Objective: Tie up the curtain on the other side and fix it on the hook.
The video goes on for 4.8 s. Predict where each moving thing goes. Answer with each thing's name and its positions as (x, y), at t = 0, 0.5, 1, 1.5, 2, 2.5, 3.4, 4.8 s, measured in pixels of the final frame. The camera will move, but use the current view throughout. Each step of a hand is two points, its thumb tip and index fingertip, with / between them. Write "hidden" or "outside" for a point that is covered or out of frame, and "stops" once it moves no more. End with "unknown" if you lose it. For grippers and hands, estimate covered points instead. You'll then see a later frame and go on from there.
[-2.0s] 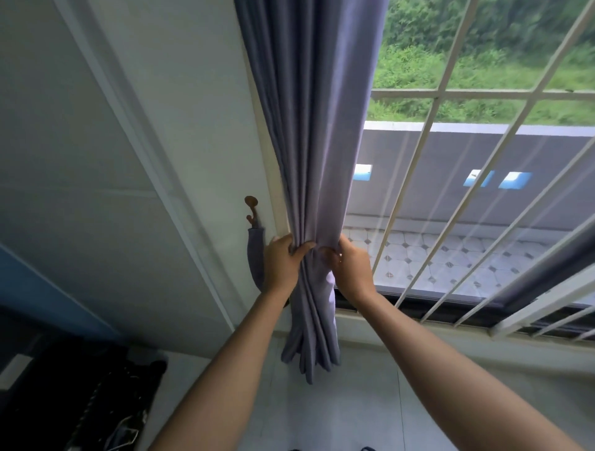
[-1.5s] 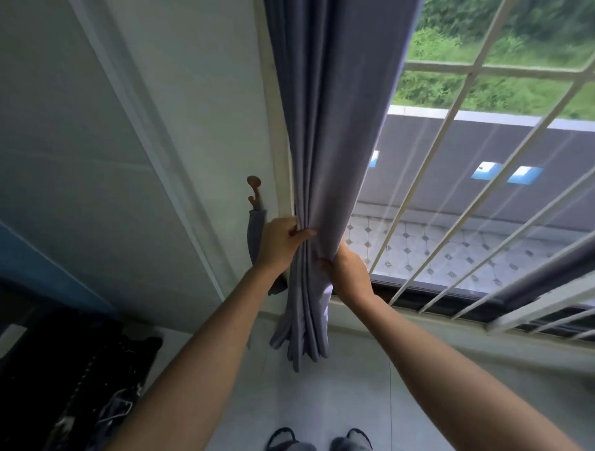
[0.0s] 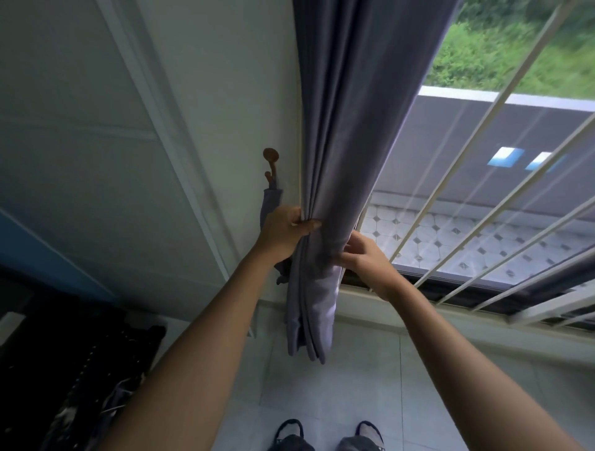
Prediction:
purple curtain: (340, 139) (344, 146) (348, 145) (346, 147) (343, 144) (373, 138) (340, 99) (335, 104)
purple fabric curtain tieback: (267, 216) (267, 216) (267, 216) (267, 216) (267, 216) (271, 229) (311, 294) (326, 263)
left hand: (320, 219)/(314, 231) (321, 224)/(307, 240) (322, 225)/(309, 242) (326, 223)/(315, 238) (313, 229)/(303, 236) (278, 222)/(269, 216) (311, 274)/(312, 270) (341, 251)/(317, 239)
right hand: (331, 260)/(322, 241) (327, 250)/(336, 242) (314, 239)/(334, 236) (317, 228)/(335, 234) (322, 236)/(331, 233) (326, 232)/(343, 228) (312, 240)/(325, 239) (323, 249)/(326, 244)

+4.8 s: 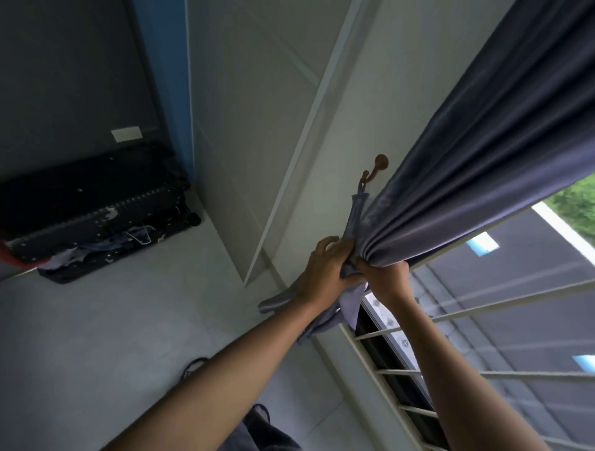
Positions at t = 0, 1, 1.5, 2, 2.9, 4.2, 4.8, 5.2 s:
purple curtain: (470, 163) (493, 167) (491, 158) (481, 150) (471, 158) (513, 190) (514, 198) (503, 199)
purple fabric curtain tieback: (348, 265) (361, 280) (363, 277) (360, 284) (345, 259) (349, 262) (349, 264) (341, 262)
left hand: (365, 273)/(357, 249) (373, 262)/(362, 243) (363, 250)/(353, 245) (360, 251)/(352, 237) (349, 252)/(341, 240) (358, 247)/(358, 251) (361, 250)/(366, 245) (348, 251)/(344, 246)
right hand: (354, 259)/(359, 260) (380, 269)/(380, 246) (378, 258)/(372, 259) (364, 279)/(371, 286) (352, 262)/(349, 249) (349, 276)/(355, 256) (347, 274)/(356, 254) (339, 270)/(349, 250)

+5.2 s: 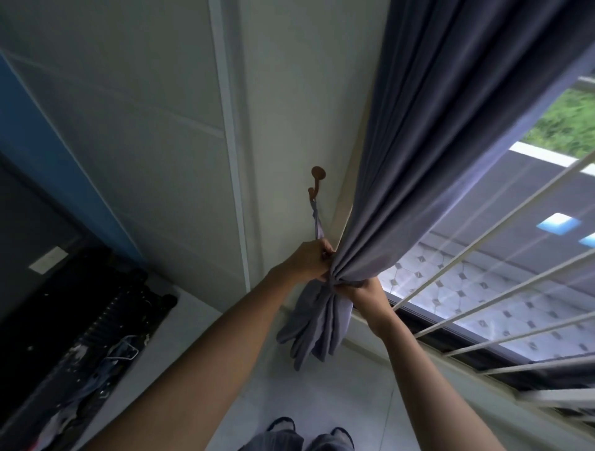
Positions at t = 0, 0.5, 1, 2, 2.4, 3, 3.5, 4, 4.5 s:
purple curtain: (432, 158) (409, 162) (428, 155) (404, 157) (419, 156) (421, 148) (425, 154) (430, 159) (425, 160)
purple fabric curtain tieback: (335, 282) (339, 288) (344, 284) (331, 279) (332, 274) (312, 253) (307, 259) (310, 268) (302, 282)
left hand: (335, 267)/(328, 264) (326, 251)/(325, 242) (333, 251)/(337, 251) (331, 253)/(327, 250) (329, 239)/(323, 241) (317, 228)/(319, 240) (296, 237)/(307, 250) (298, 262)/(306, 269) (289, 296)/(291, 305)
right hand: (337, 290)/(335, 266) (335, 294)/(339, 284) (342, 294)/(346, 290) (339, 291)/(341, 284) (343, 291)/(344, 281) (341, 292)/(341, 281) (342, 292)/(345, 284) (346, 294)/(348, 282) (348, 294)/(351, 284)

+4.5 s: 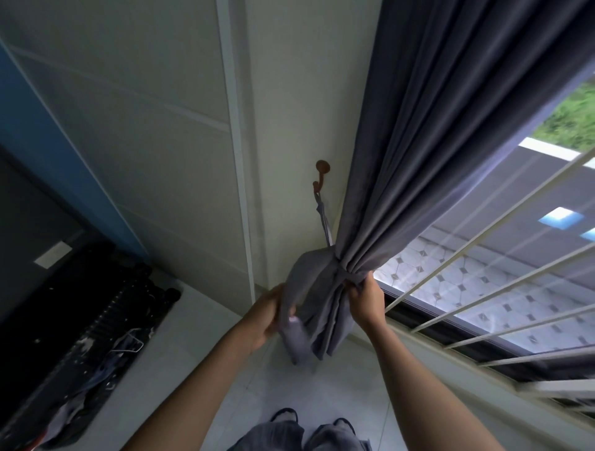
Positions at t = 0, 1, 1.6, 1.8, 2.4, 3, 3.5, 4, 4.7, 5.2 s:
purple curtain: (430, 153) (427, 157) (414, 162) (414, 160) (443, 157) (438, 154) (424, 155) (421, 153) (431, 151) (426, 151)
purple fabric curtain tieback: (307, 274) (326, 288) (329, 279) (331, 278) (359, 284) (358, 274) (350, 271) (336, 272) (331, 269) (318, 260)
left hand: (294, 288)/(296, 296) (323, 307)/(331, 306) (333, 305)/(339, 301) (341, 302)/(337, 297) (367, 288)/(356, 251) (377, 276)/(352, 266) (360, 270)/(348, 264) (337, 244)/(343, 245) (340, 249)/(344, 246) (318, 222)/(316, 232)
right hand: (352, 286)/(354, 277) (345, 290)/(356, 280) (328, 291)/(346, 283) (344, 293)/(352, 280) (378, 294)/(368, 281) (384, 279)/(399, 281) (348, 288)/(362, 264) (332, 269)/(348, 264) (325, 264)/(340, 257) (316, 282)/(334, 268)

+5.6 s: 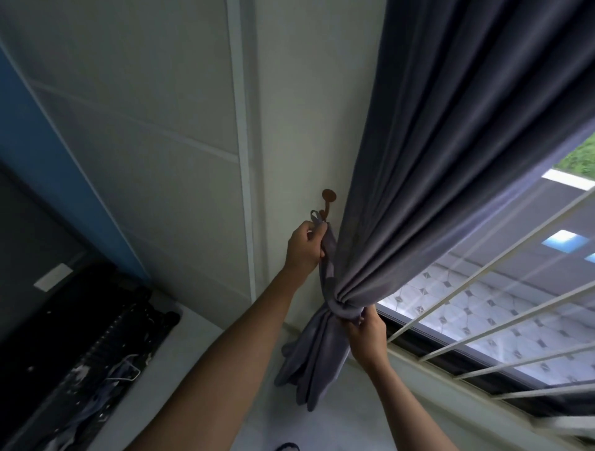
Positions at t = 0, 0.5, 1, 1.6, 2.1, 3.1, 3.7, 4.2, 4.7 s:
purple curtain: (451, 181) (446, 177) (447, 178) (428, 189) (421, 191) (403, 190) (401, 196) (391, 199) (387, 178)
purple fabric curtain tieback: (329, 284) (331, 280) (331, 279) (336, 282) (339, 281) (339, 275) stops
left hand: (324, 222)/(323, 237) (324, 213)/(318, 220) (325, 222)/(321, 217) (337, 308)/(332, 307) (346, 315)/(334, 317) (337, 296)/(332, 299) (354, 312)/(348, 310) (336, 304)/(333, 309) (342, 364)/(331, 356)
right hand: (343, 317)/(352, 302) (347, 314)/(352, 305) (347, 312)/(352, 310) (366, 325)/(367, 334) (356, 314)/(368, 322) (356, 301)/(368, 309) (370, 305)/(378, 311) (363, 319)/(362, 314) (420, 360)/(416, 359)

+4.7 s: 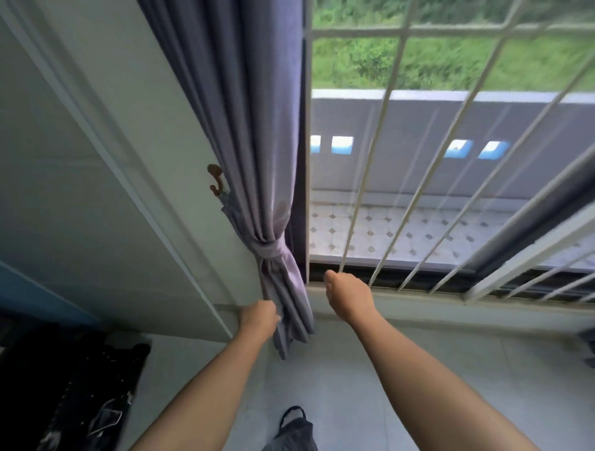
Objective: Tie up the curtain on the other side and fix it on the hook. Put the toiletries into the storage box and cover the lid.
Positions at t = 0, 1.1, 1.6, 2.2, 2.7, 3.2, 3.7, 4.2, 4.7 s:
left hand: (278, 313)/(270, 311) outside outside outside outside outside outside outside outside
right hand: (333, 281)/(332, 282) outside outside outside outside outside outside outside outside

